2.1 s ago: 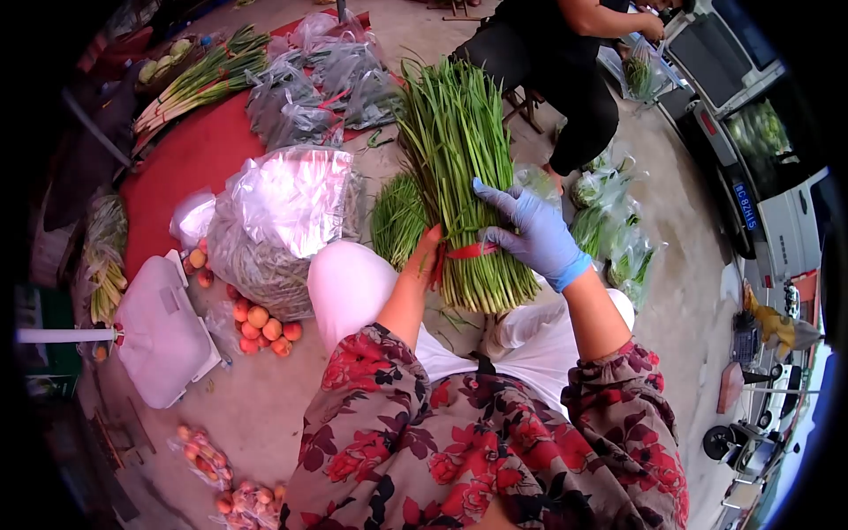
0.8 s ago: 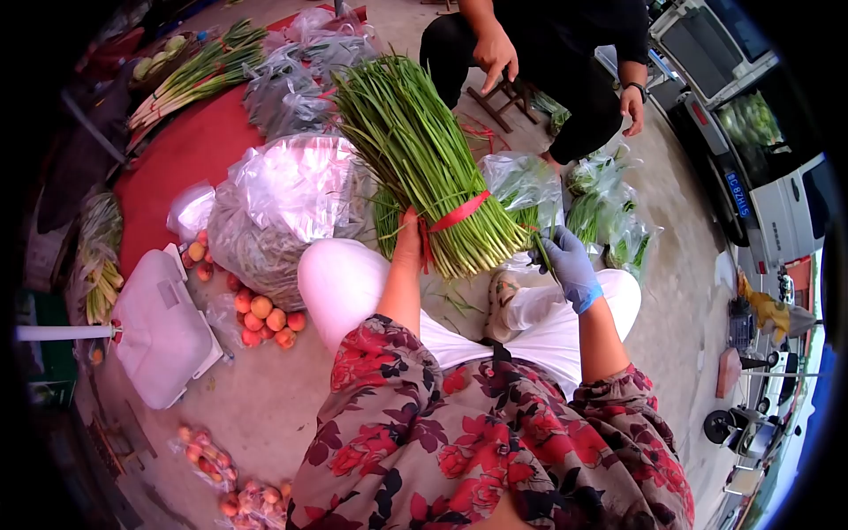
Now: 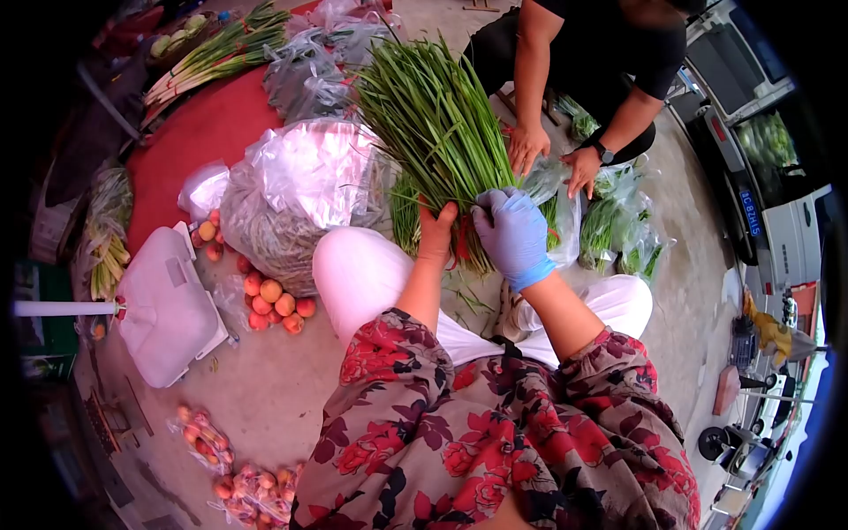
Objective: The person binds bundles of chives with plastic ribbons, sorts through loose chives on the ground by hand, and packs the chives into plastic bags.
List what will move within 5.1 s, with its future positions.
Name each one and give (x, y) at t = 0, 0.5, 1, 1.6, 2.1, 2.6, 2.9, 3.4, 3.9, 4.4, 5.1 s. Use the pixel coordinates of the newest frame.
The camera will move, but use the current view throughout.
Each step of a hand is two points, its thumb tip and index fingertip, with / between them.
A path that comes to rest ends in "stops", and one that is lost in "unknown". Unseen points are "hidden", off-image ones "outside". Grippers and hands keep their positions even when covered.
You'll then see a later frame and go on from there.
chive bundle tied with red ribbon: (440, 146) (434, 152) (402, 158) (497, 148) (463, 124) (417, 123) (416, 125) (426, 124) (404, 127) stops
left hand: (452, 202)/(436, 181) (442, 197)/(426, 179) (406, 205)/(401, 184) (427, 202)/(391, 169) (453, 169)/(469, 153) (435, 187)/(434, 161) (438, 196)/(433, 165) (440, 188)/(436, 162) (424, 181)/(412, 152) (430, 194)/(420, 167) (421, 182)/(414, 158)
right hand: (479, 207)/(489, 203) (506, 235)/(505, 238) (513, 244)/(536, 183) (565, 203)/(540, 174) (563, 142)/(570, 128) (509, 152)/(521, 136) (500, 142)/(510, 134) (527, 149)/(525, 143) (557, 209)/(543, 205) (484, 130)/(493, 123) (524, 160)/(525, 160)

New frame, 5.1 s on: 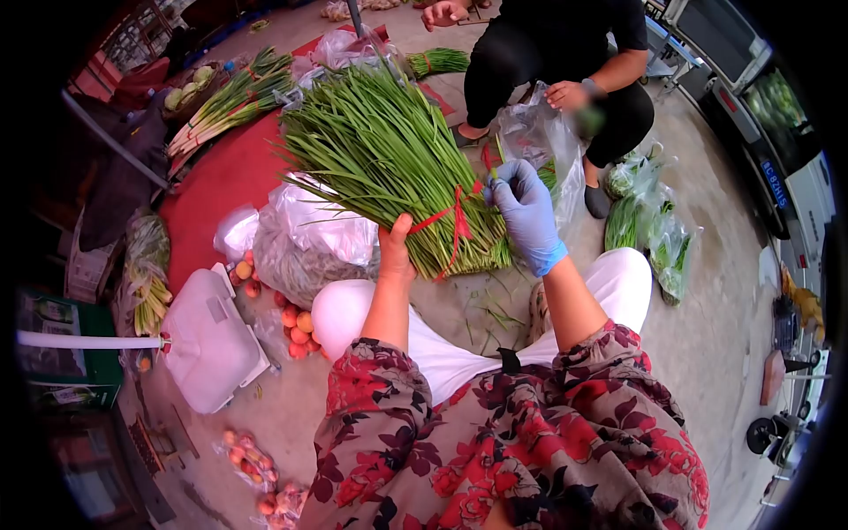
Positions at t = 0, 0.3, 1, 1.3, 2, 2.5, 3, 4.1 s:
chive bundle tied with red ribbon: (394, 170) (394, 170) (416, 127) (440, 39) hidden hidden hidden hidden
large clear plastic bag: (543, 146) (543, 146) (543, 146) (543, 146) (578, 173) (558, 177) (565, 185) (575, 201)
smaller chive bundle tied with red ribbon: hidden hidden (533, 224) (533, 224) (533, 224) (529, 229) (535, 217) (570, 211)
left hand: (408, 218)/(405, 194) (407, 216)/(401, 193) (426, 144)/(432, 130) (521, 170)/(503, 156) (514, 250)/(510, 246) (528, 254)/(527, 248) (533, 257)/(533, 254) (558, 277)/(563, 272)
right hand: (495, 183)/(496, 182) (516, 257)/(512, 256) (599, 211)/(593, 211) (582, 204)/(582, 184) (575, 227)/(576, 233) (544, 231)/(543, 233) (547, 209)/(549, 212) (589, 181)/(589, 186)

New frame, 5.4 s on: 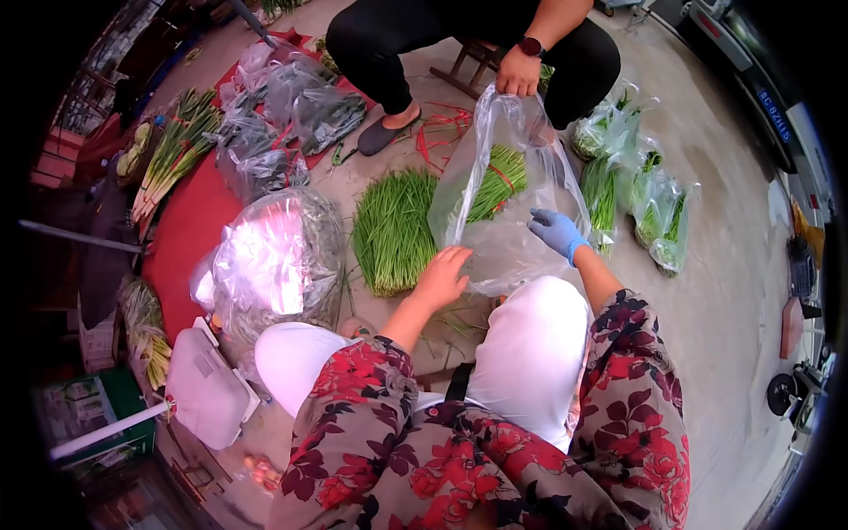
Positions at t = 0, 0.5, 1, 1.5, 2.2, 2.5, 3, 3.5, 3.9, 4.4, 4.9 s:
large clear plastic bag: (507, 196) (506, 160) stops
stack of white plastic bags: (262, 262) (262, 262) (262, 262) (262, 262) (262, 262) (262, 262) (273, 248) (198, 209) (225, 206) (237, 190) (305, 182)
left hand: (465, 276)/(470, 249) (374, 276)/(369, 253) (357, 252)/(353, 239) (357, 227)/(354, 213) (314, 259)/(310, 247) (272, 250)/(264, 236) (263, 265)/(232, 276) (181, 228)/(187, 221) (219, 265)/(215, 255) (225, 227)/(221, 217) (286, 191)/(281, 183)
right hand: (530, 225)/(534, 210) (386, 263)/(383, 245) (346, 263)/(353, 249) (366, 230)/(367, 217) (360, 233)/(358, 220) (340, 251)/(337, 240) (306, 254)/(307, 248) (314, 241)/(313, 235) (362, 210)/(360, 202) (446, 153)/(436, 156) (394, 162)/(390, 164)

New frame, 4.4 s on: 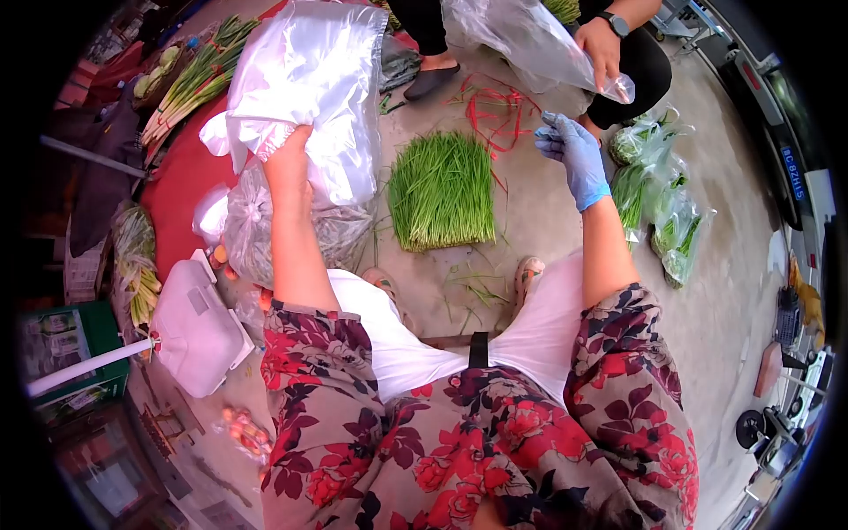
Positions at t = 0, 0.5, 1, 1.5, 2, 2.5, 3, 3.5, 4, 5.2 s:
stack of white plastic bags: (307, 99) (373, 112) (470, 112) (564, 180) (621, 254) (593, 269) stops
bunch of loose chives: (468, 188) (468, 188) (468, 188) (468, 188) (468, 188) (468, 188) (468, 188) (468, 188) (477, 185) (493, 183)
left hand: (304, 124)/(296, 116) (374, 109)/(365, 101) (486, 112)/(477, 98) (570, 244)/(574, 223) (559, 268)/(563, 259) (415, 148)/(410, 146) (441, 218)/(450, 203) (426, 221)/(440, 206) (449, 221)/(459, 215) (448, 218)/(458, 212)
right hand: (559, 117)/(543, 117) (503, 111)/(492, 112) (561, 148)/(552, 146) (608, 198)/(607, 188) (657, 278)/(655, 272) (598, 205)/(603, 211) (462, 213)/(503, 200) (483, 218)/(505, 208) (465, 224)/(497, 197) (495, 219)/(523, 197)

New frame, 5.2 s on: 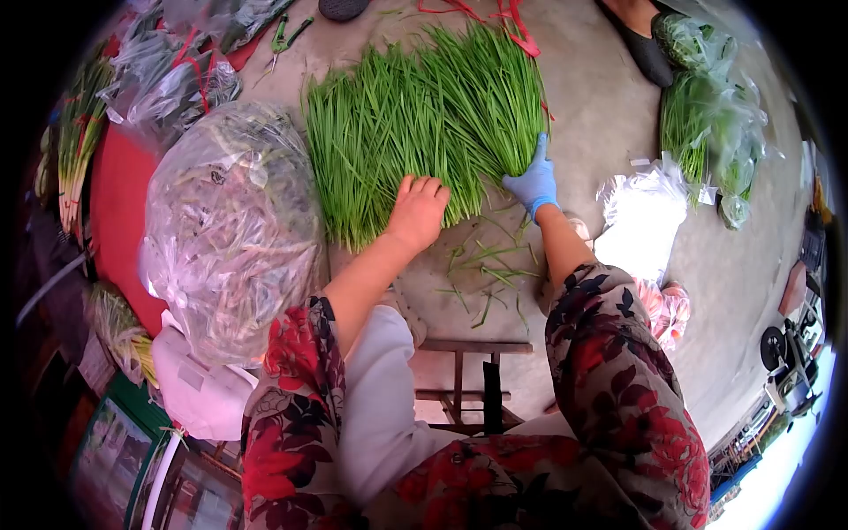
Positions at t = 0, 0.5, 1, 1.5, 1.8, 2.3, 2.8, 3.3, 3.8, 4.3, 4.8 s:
bunch of loose chives: (493, 113) (495, 112) (491, 121) (496, 127) (504, 132) (540, 144) (555, 70) hidden (519, 33) (511, 118) (513, 113)
left hand: (432, 211)/(447, 192) (489, 181)/(485, 173) (506, 158)/(479, 167) (521, 169)/(478, 169) (524, 179)/(483, 179) (533, 199)/(498, 175) (575, 190)/(505, 119) unknown
right hand: (507, 177)/(549, 135) (512, 177)/(547, 139) (506, 184)/(511, 164) (518, 188)/(503, 189) (516, 195)/(500, 192) (526, 208)/(507, 201) (539, 185)/(527, 156) outside (605, 301)/(572, 216) (538, 184)/(540, 173) (558, 125)/(555, 123)

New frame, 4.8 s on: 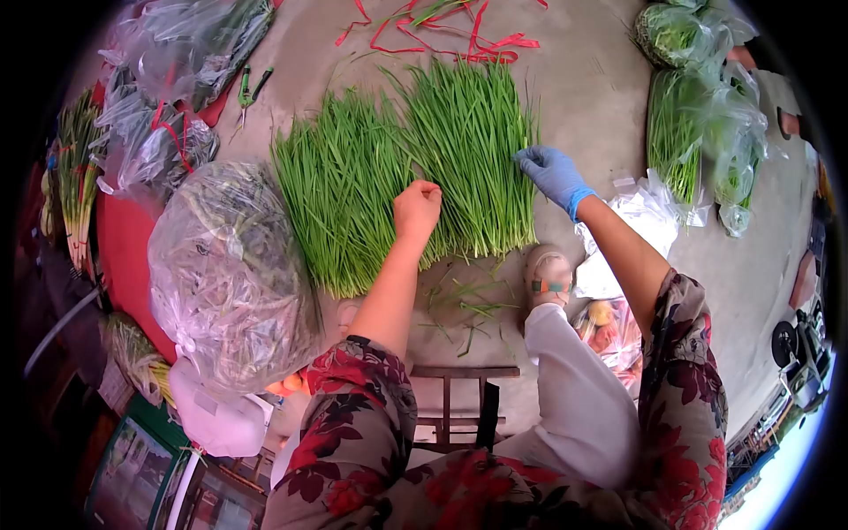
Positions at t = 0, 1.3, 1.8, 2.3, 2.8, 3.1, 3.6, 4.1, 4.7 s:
left hand: (437, 193)/(431, 191) (441, 174)/(438, 179) (439, 174)/(439, 173) (442, 173)/(429, 174) (452, 190)/(442, 188) (455, 168)/(449, 169) (545, 226)/(545, 224) (531, 225)/(532, 223) (524, 226)/(526, 224)
right hand: (519, 162)/(518, 158) (458, 180)/(456, 178) (454, 186)/(459, 183) (455, 189)/(460, 185) (451, 195)/(454, 189) (452, 199)/(455, 184) (531, 144)/(535, 153) (533, 151)/(534, 150) (524, 160)/(525, 161)

